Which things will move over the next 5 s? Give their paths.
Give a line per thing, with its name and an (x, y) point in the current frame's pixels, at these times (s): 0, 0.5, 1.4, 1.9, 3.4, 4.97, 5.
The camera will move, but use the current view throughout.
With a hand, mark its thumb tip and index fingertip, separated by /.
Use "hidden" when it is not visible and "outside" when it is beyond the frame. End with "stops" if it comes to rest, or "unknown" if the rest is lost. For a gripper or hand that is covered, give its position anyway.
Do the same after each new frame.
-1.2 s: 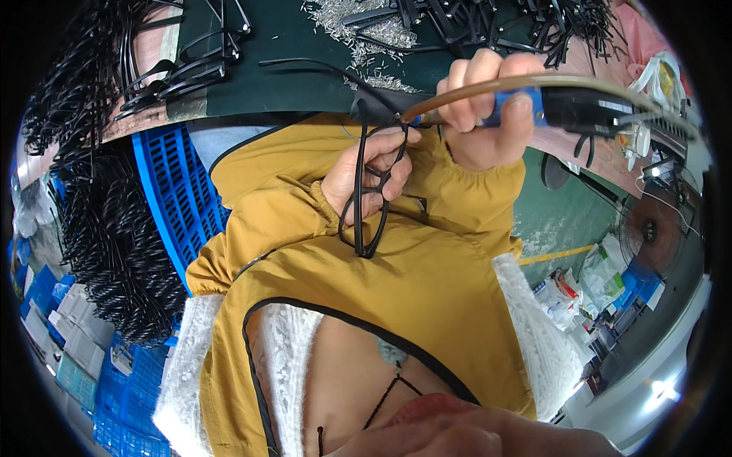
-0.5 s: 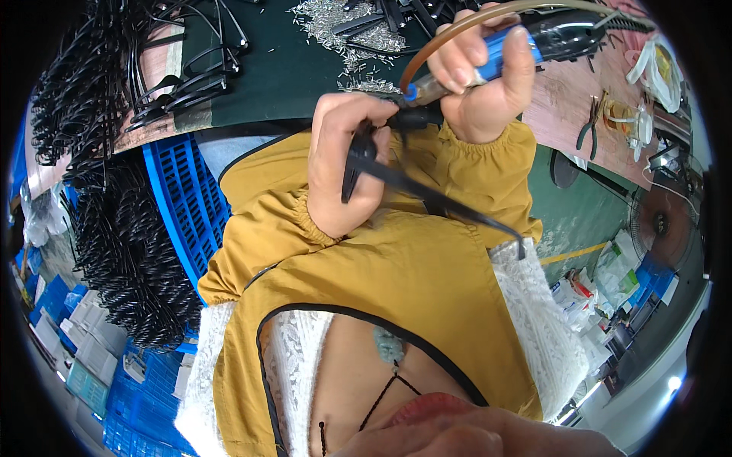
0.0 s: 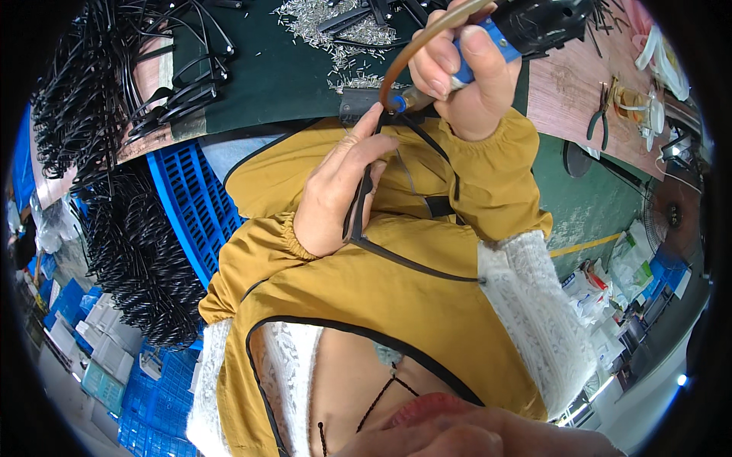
blue and black electric screwdriver: (492, 46) (502, 43) (535, 38) (549, 35) (567, 41) stops
black eyeglasses with two temples: (364, 186) (355, 181) (158, 243) (182, 84) hidden hidden hidden
black eyeglass front frame: hidden hidden hidden hidden (247, 39) (264, 127) (265, 125)
black eyeglass temple arm: hidden hidden hidden hidden (519, 123) (391, 156) (384, 162)
left hand: (368, 167)/(389, 144) (356, 163)/(382, 143) (176, 209)/(155, 204) (162, 84)/(174, 74) outside (265, 107)/(267, 82) (265, 101)/(274, 79)
right hand: (481, 12)/outside (501, 2)/outside (559, 18)/outside (555, 24)/(535, 6) (543, 121)/(522, 112) (358, 42)/(336, 3) (335, 3)/outside

